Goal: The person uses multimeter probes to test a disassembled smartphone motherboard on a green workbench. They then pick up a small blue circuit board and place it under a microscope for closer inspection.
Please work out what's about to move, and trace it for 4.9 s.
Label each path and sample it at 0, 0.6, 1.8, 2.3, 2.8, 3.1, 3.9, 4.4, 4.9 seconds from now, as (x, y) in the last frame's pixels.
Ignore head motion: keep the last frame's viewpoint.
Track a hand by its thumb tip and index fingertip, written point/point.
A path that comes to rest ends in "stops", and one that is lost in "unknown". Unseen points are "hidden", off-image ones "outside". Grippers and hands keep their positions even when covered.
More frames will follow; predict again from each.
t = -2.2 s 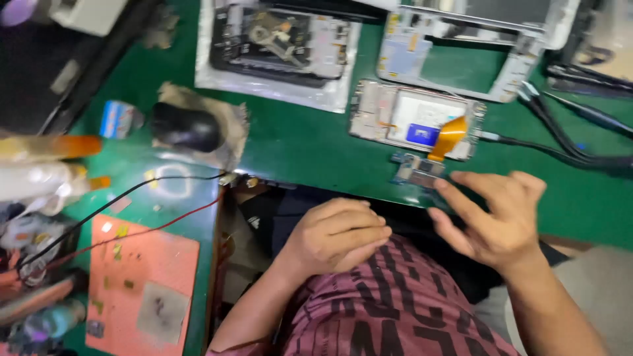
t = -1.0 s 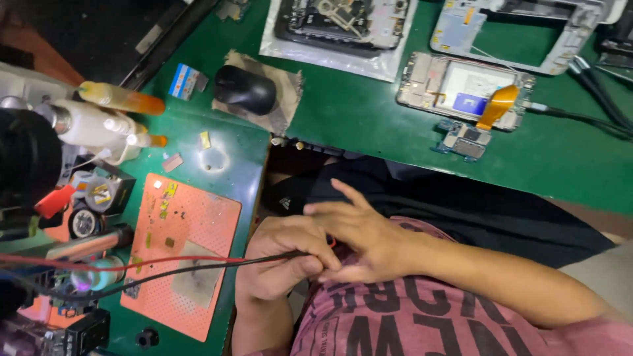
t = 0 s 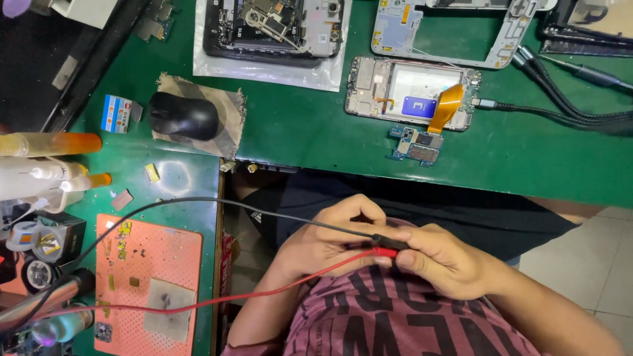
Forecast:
red multimeter probe: (388, 253) (433, 266) (387, 230) (386, 228) (380, 225) (368, 223) (345, 220) (341, 219) (328, 219)
black multimeter probe: (392, 243) (361, 238) (318, 233) (318, 233) (309, 231) (300, 231) (278, 232) (277, 231) (265, 233)
opened smartphone with battery and orange flex cable: (412, 93) (412, 93) (412, 93) (408, 97) (399, 109) (388, 114) (386, 110) (383, 110) (387, 115)
small blue motherboard: (415, 144) (415, 144) (415, 144) (415, 148) (417, 154) (413, 163) (410, 160) (405, 162) (398, 167)
left hand: (383, 261)/(402, 232) (333, 248)/(346, 237) (364, 240)/(374, 229) (360, 238)/(370, 227) (353, 233)/(363, 222) (342, 234)/(348, 220) (323, 233)/(329, 220) (319, 232)/(326, 220) (306, 231)/(314, 219)
right hand: (403, 257)/(368, 228) (407, 248)/(405, 233) (447, 209)/(439, 179) (462, 144)/(488, 99) (450, 155)/(484, 115) (440, 158)/(466, 125) (438, 155)/(447, 92) (429, 151)/(448, 96) (428, 159)/(450, 102)

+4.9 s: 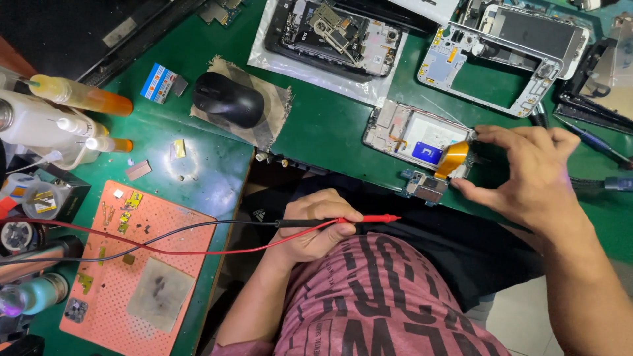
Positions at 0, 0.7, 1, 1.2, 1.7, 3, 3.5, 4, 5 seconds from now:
red multimeter probe: (374, 219) (380, 226) (379, 220) (378, 212) (380, 201) (450, 220) (437, 208) (427, 205) (422, 198)
black multimeter probe: (310, 222) (320, 228) (318, 223) (317, 215) (312, 209) (348, 213) (354, 204) (358, 198) (358, 198)
opened smartphone with battery and orange flex cable: (418, 139) (412, 130) (407, 127) (413, 126) stops
small blue motherboard: (424, 187) (423, 187) (422, 187) (421, 185) (408, 177) (405, 166) stops
left hand: (353, 227)/(358, 217) (362, 233)/(367, 224) (362, 228)/(366, 217) (360, 219)/(365, 210) (360, 210)/(365, 202) (390, 212)/(394, 185) (392, 186)/(390, 183) (393, 174)/(390, 177) (395, 172)/(390, 177)
right hand: (453, 184)/(484, 137) (450, 170)/(478, 130) (452, 172)/(467, 125) (449, 196)/(458, 166) (413, 191)/(431, 170) (437, 202)/(445, 197) (424, 203)/(423, 183) (407, 191)/(406, 182) (404, 179)/(402, 173)

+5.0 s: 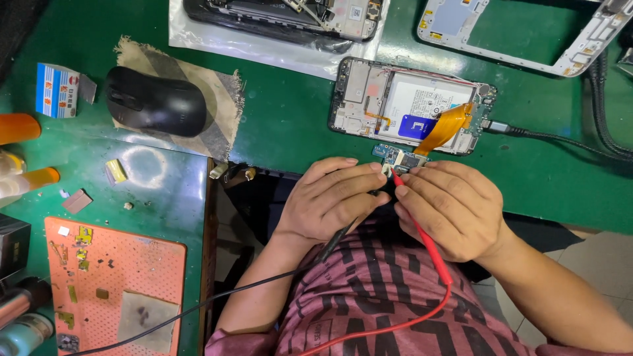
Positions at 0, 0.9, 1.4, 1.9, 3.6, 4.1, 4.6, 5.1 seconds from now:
black multimeter probe: (338, 235) (336, 238) (343, 245) (333, 245) (355, 228) (360, 220) (348, 238) (341, 240)
left hand: (386, 195)/(380, 202) (386, 197)/(378, 204) (386, 215)/(377, 214) (380, 208)/(372, 212) (378, 229)/(379, 209) (380, 219)/(384, 202) (372, 234)/(375, 221) (384, 214)/(377, 214)
right hand: (399, 205)/(396, 195) (393, 193)/(395, 186) (400, 216)/(402, 202) (390, 211)/(392, 197) unknown

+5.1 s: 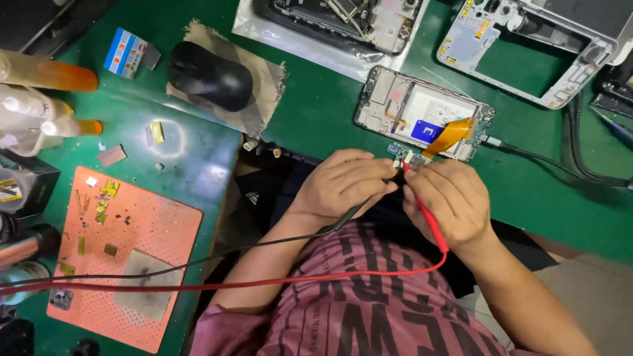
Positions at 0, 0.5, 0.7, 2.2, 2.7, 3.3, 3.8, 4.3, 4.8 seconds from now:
red multimeter probe: (426, 210) (425, 206) (426, 206) hidden hidden (437, 173) (343, 284) (302, 332) (303, 302)
black multimeter probe: (354, 210) (354, 207) (352, 208) (366, 210) (369, 212) (360, 221) (297, 290) (246, 345) (258, 308)
left hand: (394, 190)/(388, 189) (395, 180)/(389, 184) (396, 180)/(390, 183) (384, 210)/(389, 193) (391, 212)/(396, 195) (388, 217)/(393, 205) (346, 303)/(363, 279) (315, 339)/(312, 329) (315, 308)/(313, 298)

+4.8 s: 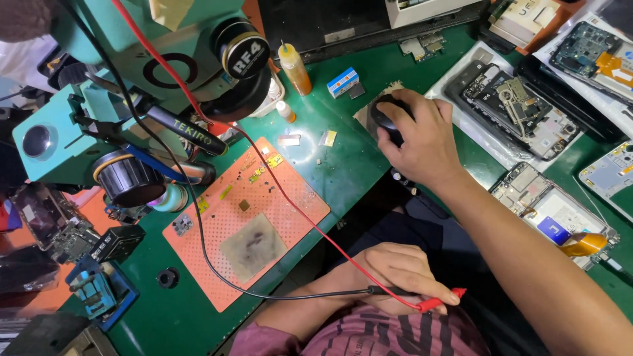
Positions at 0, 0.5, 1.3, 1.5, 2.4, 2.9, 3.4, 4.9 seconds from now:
right hand: (382, 128)/(382, 108) (379, 129)/(381, 109) (378, 134)/(372, 116) (381, 133)/(377, 109) (379, 131)/(387, 104) stops

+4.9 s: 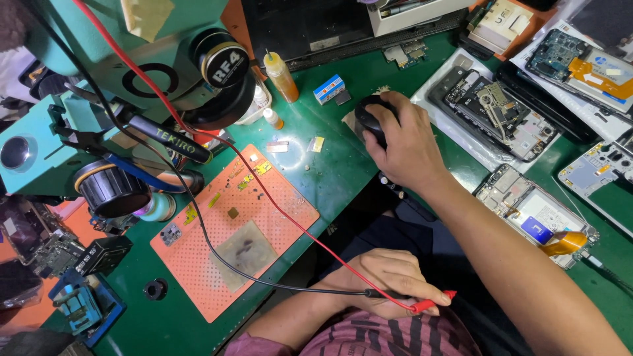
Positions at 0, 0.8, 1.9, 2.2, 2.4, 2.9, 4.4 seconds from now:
red multimeter probe: (434, 302) (434, 302) (475, 322) (501, 343) (503, 347) outside (449, 355)
black multimeter probe: (391, 294) (390, 294) (447, 313) (474, 339) (476, 342) (428, 353) (400, 344)
left hand: (439, 314)/(447, 300) (439, 315)/(447, 300) (476, 324)/(496, 314) (490, 333)/(518, 337) (489, 339)/(521, 347) outside outside
right hand: (366, 134)/(372, 107) (367, 133)/(375, 105) (491, 313)/(488, 285) (497, 321)/(495, 303) (493, 333)/(493, 308) (383, 186)/(390, 135) (360, 162)/(375, 104)

